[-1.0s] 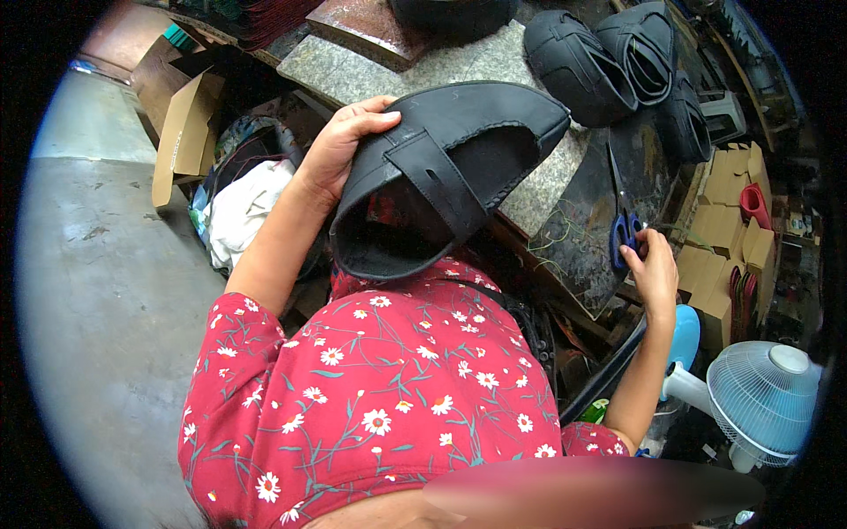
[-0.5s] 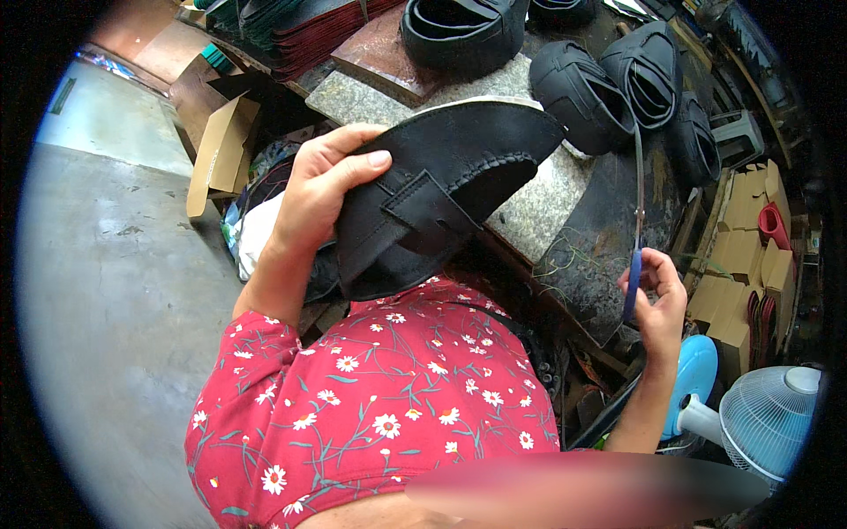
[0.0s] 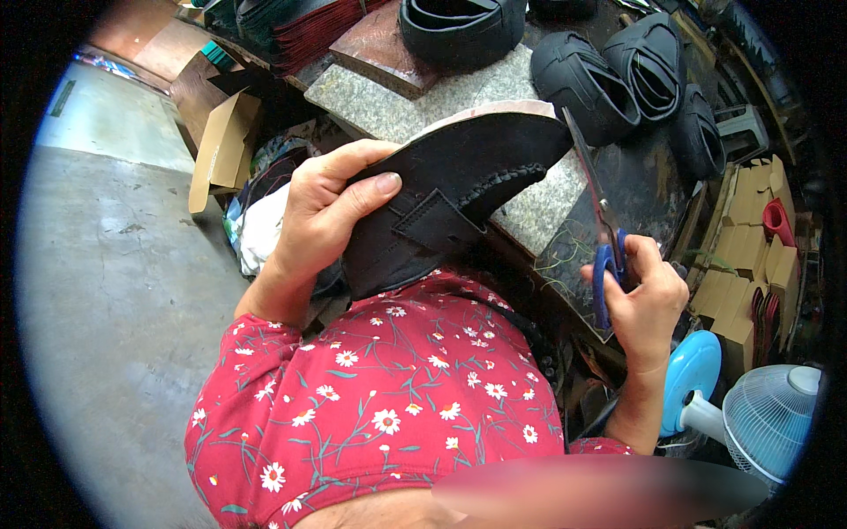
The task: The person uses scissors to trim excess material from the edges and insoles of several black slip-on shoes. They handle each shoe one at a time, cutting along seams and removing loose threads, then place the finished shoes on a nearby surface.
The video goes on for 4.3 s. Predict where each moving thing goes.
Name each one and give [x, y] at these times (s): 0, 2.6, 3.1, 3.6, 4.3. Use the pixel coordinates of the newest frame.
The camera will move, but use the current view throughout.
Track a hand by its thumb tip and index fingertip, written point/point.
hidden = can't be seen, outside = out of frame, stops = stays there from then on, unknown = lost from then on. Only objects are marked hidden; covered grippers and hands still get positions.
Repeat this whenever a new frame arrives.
blue-handled scissors: [605, 222] [620, 249] stops
black loafer upper: [443, 192] [543, 87] stops
right hand: [585, 269]/[623, 245] [588, 408]/[652, 303] [592, 442]/[670, 309] [752, 391]/[793, 243] [602, 274]/[620, 230]

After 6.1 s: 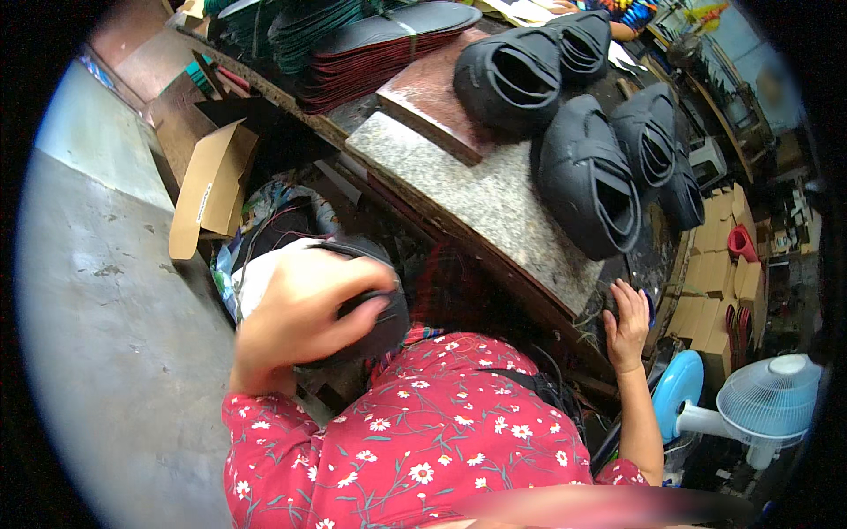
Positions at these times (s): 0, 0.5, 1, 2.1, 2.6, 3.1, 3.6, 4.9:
blue-handled scissors: [633, 302] [633, 302] [633, 302] [681, 290] [627, 225] [643, 217] [641, 229] [620, 342]
black loafer upper: [582, 156] [582, 156] [620, 143] [616, 155] stops
stack of nested black loafer uppers: [594, 189] [594, 189] [634, 165] stops
black loafer upper: [364, 304] [555, 240] [563, 235] [560, 252] [562, 256] [562, 261] [562, 271] [562, 271]
left hand: [366, 304]/[373, 283] [456, 513]/[390, 502] [563, 341]/[583, 336] [505, 206]/[517, 193] [532, 213]/[534, 206] [530, 215]/[531, 211] [534, 233]/[537, 215] [564, 360]/[567, 294]
right hand: [603, 312]/[613, 287] [599, 293]/[620, 259] [639, 221]/[651, 187] [681, 323]/[683, 297] [663, 237]/[664, 210] [675, 229]/[676, 194] [671, 246]/[673, 217] [617, 362]/[633, 344]

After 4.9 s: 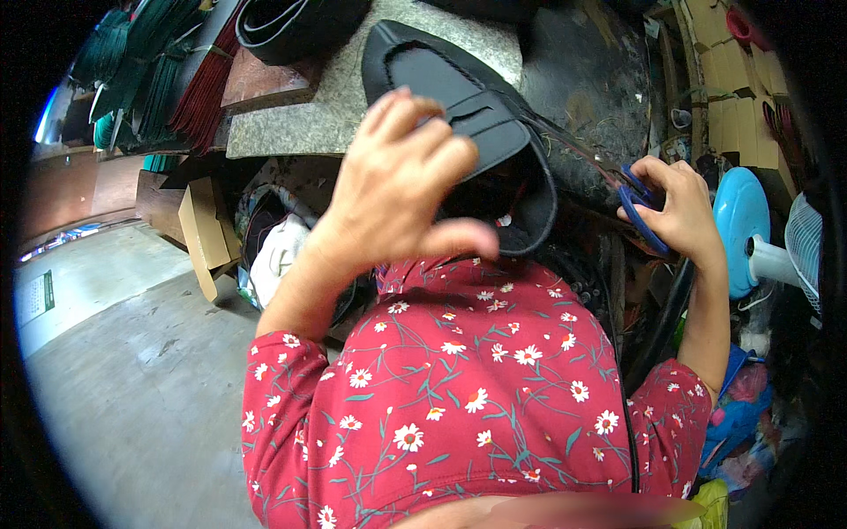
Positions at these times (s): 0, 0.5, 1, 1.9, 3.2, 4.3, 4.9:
blue-handled scissors: [615, 183] [597, 171] [595, 169] [627, 120] [579, 86] [615, 76] [560, 76]
black loafer upper: [476, 132] [457, 148] [463, 147] [446, 119] [482, 102] stops
left hand: [494, 244]/[460, 160] [479, 90]/[474, 81] [490, 79]/[491, 71] [450, 227]/[439, 213] [473, 45]/[474, 40] [493, 66]/[498, 56] [477, 36]/[473, 32]
right hand: [626, 209]/[642, 178] [610, 202]/[627, 180] [600, 195]/[616, 182] [642, 153]/[648, 153] [616, 114]/[628, 87] [646, 100]/[657, 76] [605, 99]/[617, 74]

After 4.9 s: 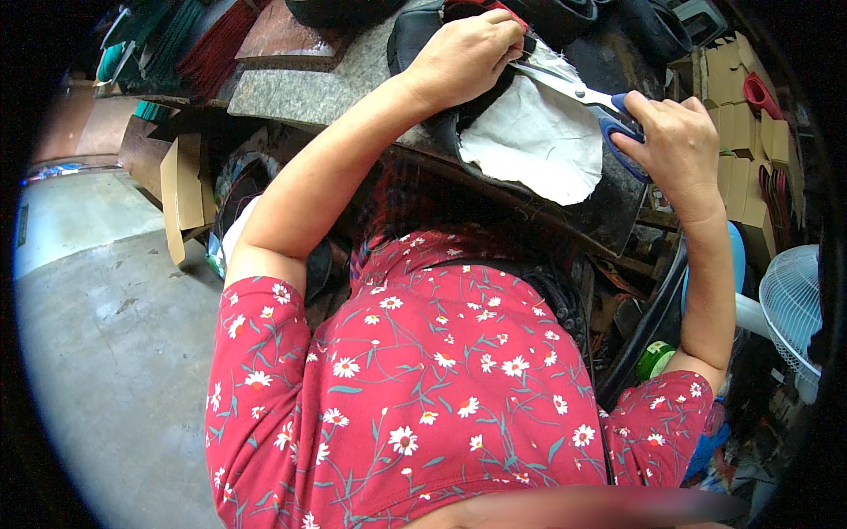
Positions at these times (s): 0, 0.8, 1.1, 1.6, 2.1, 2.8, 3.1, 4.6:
blue-handled scissors: [593, 101] [587, 115] [595, 143] [580, 150] [536, 138] [698, 124] [673, 111] [740, 151]
black loafer upper: [503, 112] [507, 89] [517, 84] [511, 79] [505, 84] [512, 47] [535, 55] [634, 93]
left hand: [518, 47]/[516, 42] [436, 90]/[459, 53] [474, 96]/[468, 98] [461, 77]/[475, 75] [447, 93]/[441, 100] [484, 139]/[483, 115] [472, 108]/[495, 93] [381, 11]/outside
right hand: [620, 132]/[637, 112] [605, 146]/[621, 126] [620, 174]/[631, 146] [602, 181]/[618, 157] [566, 173]/[583, 145] [680, 158]/[684, 141] [664, 131]/[656, 125] [703, 198]/[725, 174]

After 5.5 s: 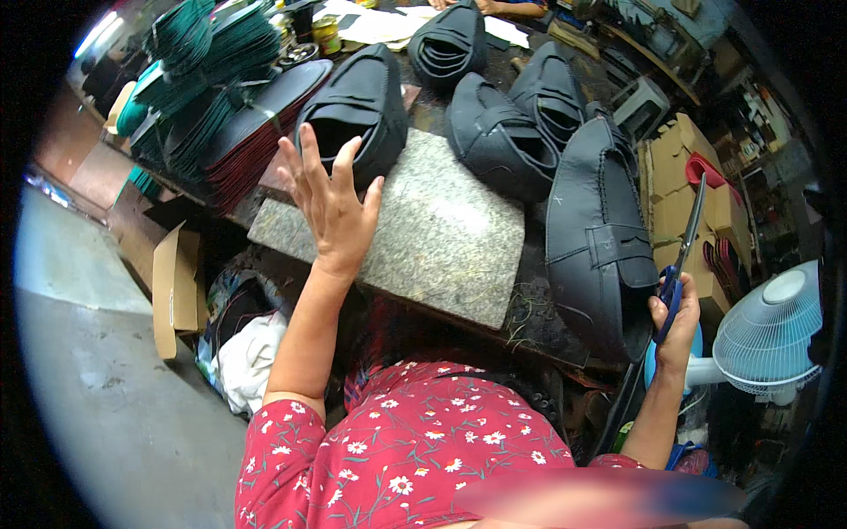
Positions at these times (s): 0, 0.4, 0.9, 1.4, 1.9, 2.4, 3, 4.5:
blue-handled scissors: [680, 264] [631, 272] [633, 202] [653, 165] [627, 140] [641, 146] [506, 206] [561, 149]
black loafer upper: [600, 242] [591, 269] [576, 238] stops
small stack of black loafer uppers: [602, 148] [602, 148] [602, 148] [614, 155] [600, 131] [601, 144] stops
left hand: [373, 178]/[356, 141] [464, 232]/[479, 218] [465, 241]/[462, 228] [463, 237]/[459, 228] [472, 241]/[469, 230] [479, 241]/[480, 229] [387, 215]/[353, 157] [287, 173]/[286, 174]
right hand: [647, 300]/[664, 278] [620, 308]/[632, 297] [620, 221]/[626, 225] [638, 169]/[644, 175] [614, 147]/[622, 153] [629, 155]/[636, 167] [509, 240]/[502, 240] [554, 162]/[542, 168]

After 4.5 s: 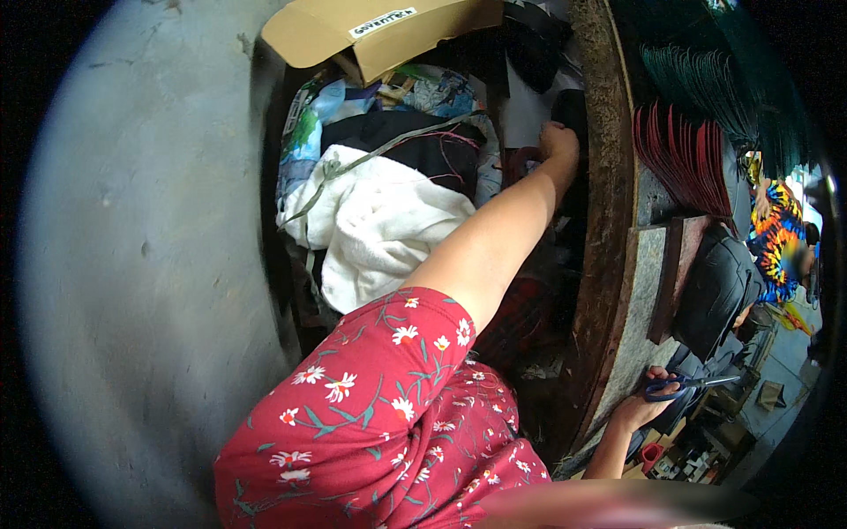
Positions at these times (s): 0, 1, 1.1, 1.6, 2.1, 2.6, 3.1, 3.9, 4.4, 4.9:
blue-handled scissors: [686, 384] hidden hidden hidden hidden [684, 361] [682, 322] [657, 397] [650, 382] [650, 377]
black loafer upper: [569, 108] [574, 164] [573, 168] [572, 202] [559, 223] [528, 182] [534, 184] [629, 355] [623, 354] [619, 350]
left hand: [564, 132]/[557, 128] [575, 206]/[578, 201] [576, 211]/[579, 205] [560, 233]/[561, 227] [556, 243]/[549, 239] [518, 177]/[524, 189] [494, 214]/[498, 201] [579, 407]/[620, 378] [574, 387]/[620, 322] [604, 318]/[627, 312]
right hand: [678, 384]/[668, 374] [649, 456]/[644, 456] [645, 462]/[642, 462] unknown

